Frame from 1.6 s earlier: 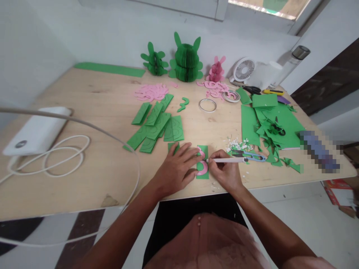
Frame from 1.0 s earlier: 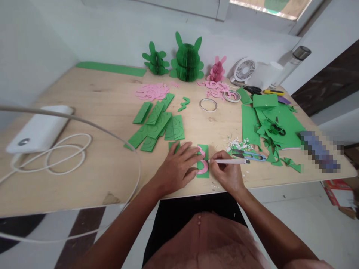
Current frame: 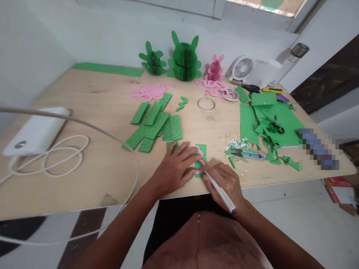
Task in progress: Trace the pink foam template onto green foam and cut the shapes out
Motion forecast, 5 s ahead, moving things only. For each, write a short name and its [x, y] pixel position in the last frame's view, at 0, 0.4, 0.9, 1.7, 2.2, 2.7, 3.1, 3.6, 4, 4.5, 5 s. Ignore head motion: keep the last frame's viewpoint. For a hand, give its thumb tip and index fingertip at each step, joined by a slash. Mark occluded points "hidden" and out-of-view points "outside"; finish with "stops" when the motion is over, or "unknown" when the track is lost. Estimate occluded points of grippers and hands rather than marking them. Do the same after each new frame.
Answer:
white pen with black end: [220, 192] [218, 193] [231, 167] [227, 165] [226, 166] [227, 167] [229, 169] [230, 174] [233, 179] [222, 183] [220, 184]
right hand: [206, 176]/[200, 170] [206, 177]/[199, 170] [214, 162]/[212, 161] [210, 162]/[208, 163] [209, 162]/[207, 163] [211, 163]/[209, 166] [212, 165]/[211, 168] [213, 168]/[212, 171] [212, 173]/[212, 175] [204, 177]/[201, 177] [203, 177]/[200, 179]

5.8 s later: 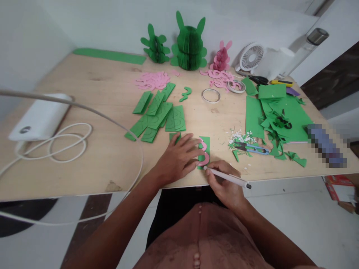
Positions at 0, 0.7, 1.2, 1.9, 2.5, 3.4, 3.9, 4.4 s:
white pen with black end: [227, 177] [232, 176] [233, 175] [234, 173] [233, 174] [229, 180] [238, 169] [236, 170]
right hand: [209, 169]/[206, 172] [213, 169]/[211, 171] [214, 167]/[213, 170] [216, 166]/[215, 168] [216, 165]/[210, 161] [214, 169]/[207, 163] [219, 164]/[217, 163] [217, 165]/[216, 168]

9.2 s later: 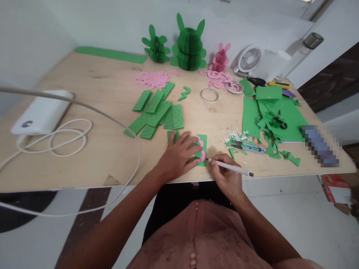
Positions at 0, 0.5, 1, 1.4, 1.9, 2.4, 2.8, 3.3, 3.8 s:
white pen with black end: [229, 167] [230, 168] [230, 170] [224, 173] [221, 177] [220, 178] stops
right hand: [213, 161]/[212, 164] [212, 162]/[211, 165] [213, 161]/[210, 157] [210, 163]/[204, 157] stops

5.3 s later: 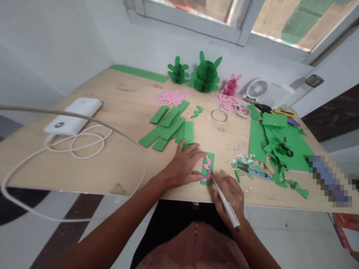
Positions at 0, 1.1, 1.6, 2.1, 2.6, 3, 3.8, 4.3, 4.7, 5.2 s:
white pen with black end: [225, 203] [229, 164] [226, 166] [224, 166] [223, 167] [224, 167] [220, 170] [229, 167] [226, 167] [224, 168]
right hand: [214, 185]/[209, 178] [213, 161]/[214, 159] [210, 162]/[210, 161] [209, 162]/[209, 161] [210, 162]/[208, 162] [211, 163]/[210, 163] [210, 165]/[204, 160] [214, 163]/[212, 161] [211, 163]/[208, 161] [211, 164]/[207, 162]

